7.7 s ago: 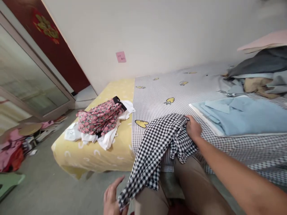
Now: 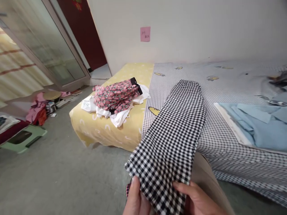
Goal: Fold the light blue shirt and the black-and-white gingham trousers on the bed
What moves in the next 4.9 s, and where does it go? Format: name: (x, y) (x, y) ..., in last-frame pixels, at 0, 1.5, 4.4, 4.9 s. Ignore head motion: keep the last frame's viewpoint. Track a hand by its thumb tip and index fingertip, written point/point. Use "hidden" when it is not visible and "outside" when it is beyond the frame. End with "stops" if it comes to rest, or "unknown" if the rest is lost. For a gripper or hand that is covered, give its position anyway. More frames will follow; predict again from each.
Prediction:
black-and-white gingham trousers: (174, 140) (177, 135) (188, 125) (197, 120)
right hand: (176, 182)/(167, 171) (174, 173)/(167, 169) (187, 151)/(179, 140) (187, 163)/(182, 148)

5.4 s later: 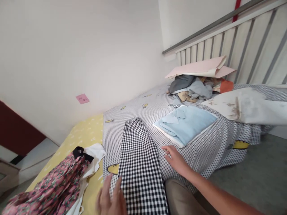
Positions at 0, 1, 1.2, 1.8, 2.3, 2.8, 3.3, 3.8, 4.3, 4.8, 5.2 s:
black-and-white gingham trousers: (139, 164) (140, 153) (141, 152) (141, 152) (141, 153) (141, 154) (141, 155) (141, 157) stops
left hand: (124, 183)/(126, 172) (129, 170)/(131, 165) (129, 168)/(128, 162) (126, 167)/(126, 162) (126, 168)/(125, 163) stops
right hand: (165, 157)/(161, 151) (156, 138)/(152, 136) (159, 139)/(152, 135) (154, 146)/(148, 136) (153, 143)/(148, 138) (156, 139)/(152, 138) (158, 140)/(151, 138) stops

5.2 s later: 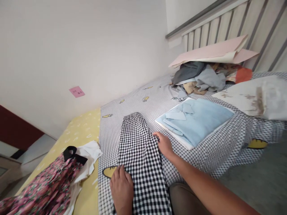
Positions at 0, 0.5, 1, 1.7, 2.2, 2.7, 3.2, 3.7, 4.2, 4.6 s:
right hand: (159, 141)/(151, 135) (160, 141)/(151, 134) (159, 138)/(152, 136) (161, 138)/(158, 140) (153, 140)/(150, 138) (156, 140)/(155, 143) (140, 144)/(133, 141) (139, 138)/(142, 131) (142, 142)/(147, 134) (148, 150)/(151, 140)

